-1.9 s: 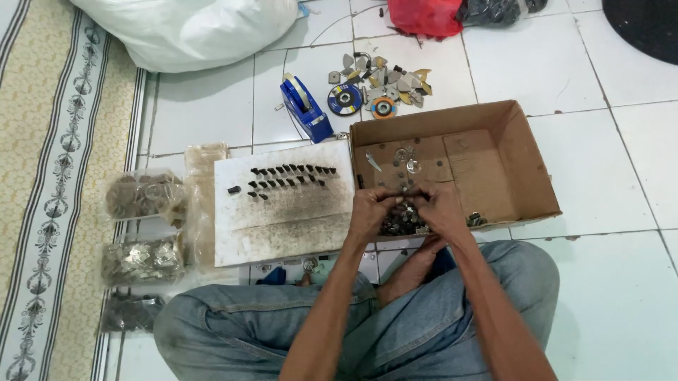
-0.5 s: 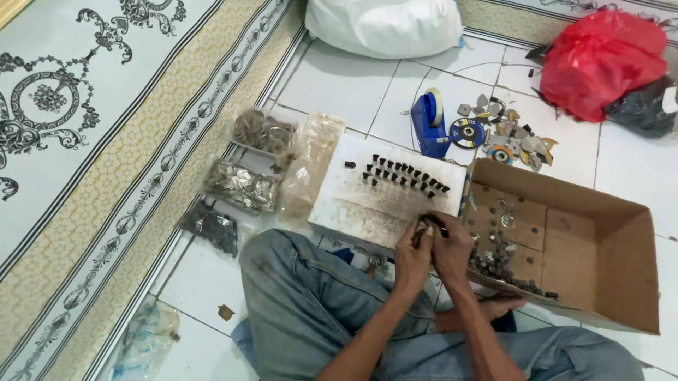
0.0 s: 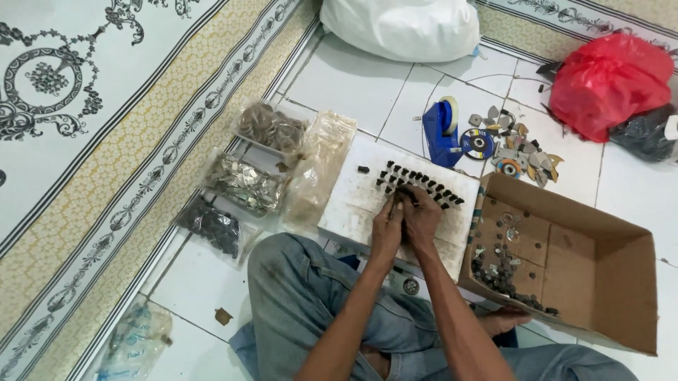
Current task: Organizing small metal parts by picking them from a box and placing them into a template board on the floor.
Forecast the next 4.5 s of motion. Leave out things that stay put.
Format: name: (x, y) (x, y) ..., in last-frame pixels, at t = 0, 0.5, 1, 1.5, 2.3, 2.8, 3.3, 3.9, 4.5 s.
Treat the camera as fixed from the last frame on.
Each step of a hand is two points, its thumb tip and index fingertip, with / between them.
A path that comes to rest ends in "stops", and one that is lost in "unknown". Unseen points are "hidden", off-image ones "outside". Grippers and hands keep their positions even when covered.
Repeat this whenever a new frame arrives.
left hand: (400, 201)/(394, 192) (407, 206)/(396, 195) (503, 247)/(506, 242) (499, 252)/(504, 247) (509, 269)/(510, 274) (493, 261)/(502, 249) (488, 265)/(502, 248) (502, 273)/(515, 257) (532, 258)/(537, 248)
right hand: (403, 193)/(404, 185) (405, 200)/(411, 190) (508, 269)/(515, 262) (484, 271)/(486, 267) (519, 272)/(515, 262) (520, 263)/(522, 264) (512, 272)/(513, 266) (535, 265)/(538, 255) (547, 258)/(548, 254)

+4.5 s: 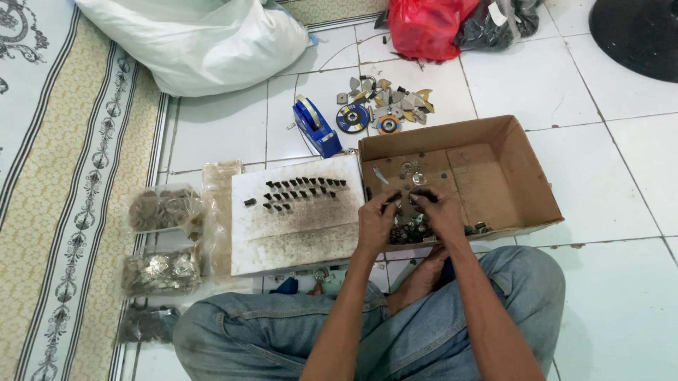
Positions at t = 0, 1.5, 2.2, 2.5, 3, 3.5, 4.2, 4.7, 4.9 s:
small black metal part: (411, 196) (400, 203) (356, 225) (310, 214) (298, 203) stops
left hand: (395, 201)/(397, 189) (398, 205)/(396, 198) (337, 233)/(339, 218) (296, 236)/(286, 218) (286, 231)/(276, 207) (295, 234)/(283, 215) (372, 200)/(376, 189) (372, 197)/(377, 190) (373, 195)/(379, 189)
right hand: (413, 192)/(415, 187) (408, 197)/(406, 201) (349, 228)/(343, 220) (302, 215)/(297, 207) (294, 208)/(287, 200) (296, 209)/(289, 197) (405, 205)/(408, 199) (403, 202)/(400, 199) (404, 204)/(409, 201)

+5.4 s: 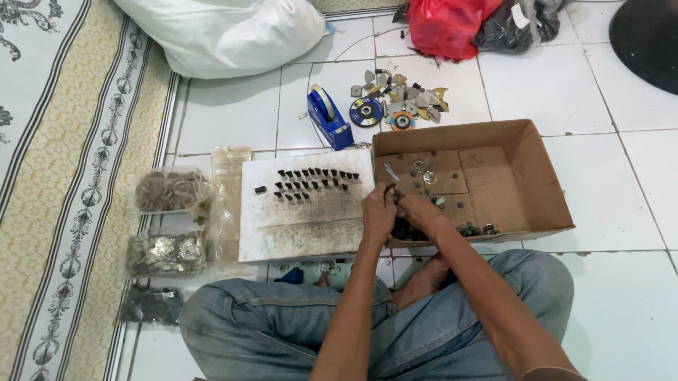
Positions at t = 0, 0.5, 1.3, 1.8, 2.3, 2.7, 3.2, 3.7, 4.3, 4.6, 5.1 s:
small black metal part: hidden (416, 196) (424, 193) (420, 192) (415, 192) (420, 192) (411, 194) (410, 194) (406, 208) (386, 208) (315, 207)
left hand: (388, 191)/(394, 184) (411, 193)/(409, 189) (402, 192)/(399, 187) (405, 192)/(404, 188) (409, 193)/(408, 188) (404, 195)/(402, 190) (405, 198)/(403, 193) (403, 196)/(401, 191) (403, 211)/(404, 203) (385, 213)/(383, 206) (316, 223)/(308, 208)
right hand: (406, 207)/(409, 206) (420, 200)/(421, 190) (426, 192)/(429, 184) (424, 194)/(430, 187) (428, 196)/(429, 186) (423, 193)/(429, 182) (420, 197)/(422, 190) (414, 205)/(419, 193) (404, 204)/(413, 212) (390, 215)/(391, 206) (317, 206)/(312, 200)

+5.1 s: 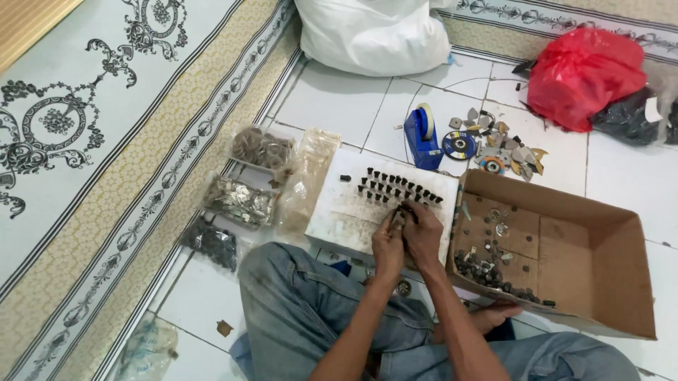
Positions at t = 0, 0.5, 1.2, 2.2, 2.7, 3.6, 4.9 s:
small black metal part: (402, 210) (392, 198) (391, 205) stops
small black metal part: hidden hidden hidden hidden (483, 255) (496, 243) (511, 235)
left hand: (399, 225)/(395, 208) (390, 218)/(388, 197) (427, 221)/(430, 211) (465, 238)/(475, 230) (467, 235)/(473, 233) (496, 243)/(493, 237) (488, 229)/(483, 226)
right hand: (406, 210)/(404, 202) (398, 200)/(397, 191) (463, 214)/(462, 204) (463, 265)/(460, 251) (478, 258)/(480, 248) (490, 245)/(494, 236) (519, 236)/(523, 229)

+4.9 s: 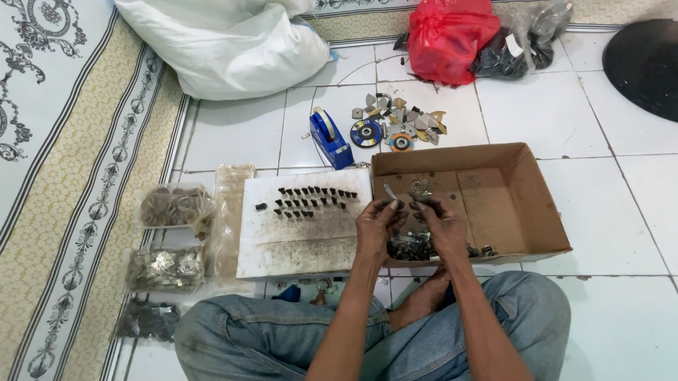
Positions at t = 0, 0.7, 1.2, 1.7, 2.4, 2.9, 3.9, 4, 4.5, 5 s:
small black metal part: (414, 203) (411, 202) (409, 204) (409, 202) (404, 211) (361, 230) (322, 212) stops
left hand: (395, 205)/(392, 203) (403, 207)/(400, 203) (403, 208)/(400, 204) (404, 207)/(401, 202) (403, 212)/(399, 205) (349, 240)/(345, 228) (312, 231)/(308, 220) (326, 230)/(328, 221) (397, 224)/(399, 226) (392, 221)/(398, 213)
right hand: (420, 202)/(425, 193) (417, 199)/(421, 192) (409, 203)/(414, 201) (412, 204)/(416, 200) (406, 215)/(408, 216) (355, 233)/(350, 229) (329, 216)/(323, 207) (355, 210)/(351, 204) (417, 231)/(415, 225) (417, 229)/(418, 232)

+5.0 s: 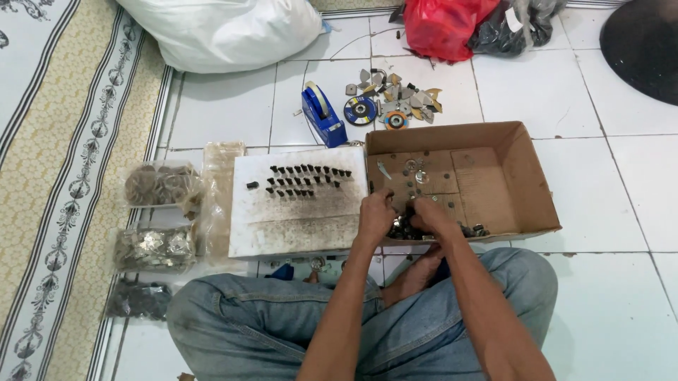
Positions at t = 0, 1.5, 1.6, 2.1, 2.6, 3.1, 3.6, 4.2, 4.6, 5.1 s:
small black metal part: hidden hidden hidden hidden hidden (410, 196) (422, 193) (439, 192) (439, 196) (428, 188)
left hand: (387, 202)/(393, 194) (393, 191)/(397, 194) (391, 191)/(400, 195) (392, 193)/(397, 182) (386, 192)/(394, 184) (385, 195)/(389, 184) (397, 193)/(401, 186) (403, 220)/(402, 225) (415, 210)/(413, 212) (414, 198)/(417, 189)
right hand: (411, 211)/(411, 214) (400, 198)/(397, 186) (401, 200)/(398, 191) (399, 212)/(402, 204) (385, 222)/(397, 226) (406, 200)/(408, 188) (419, 194)/(420, 188) (440, 189)/(443, 186) (440, 196)/(440, 190) (434, 190)/(435, 183)

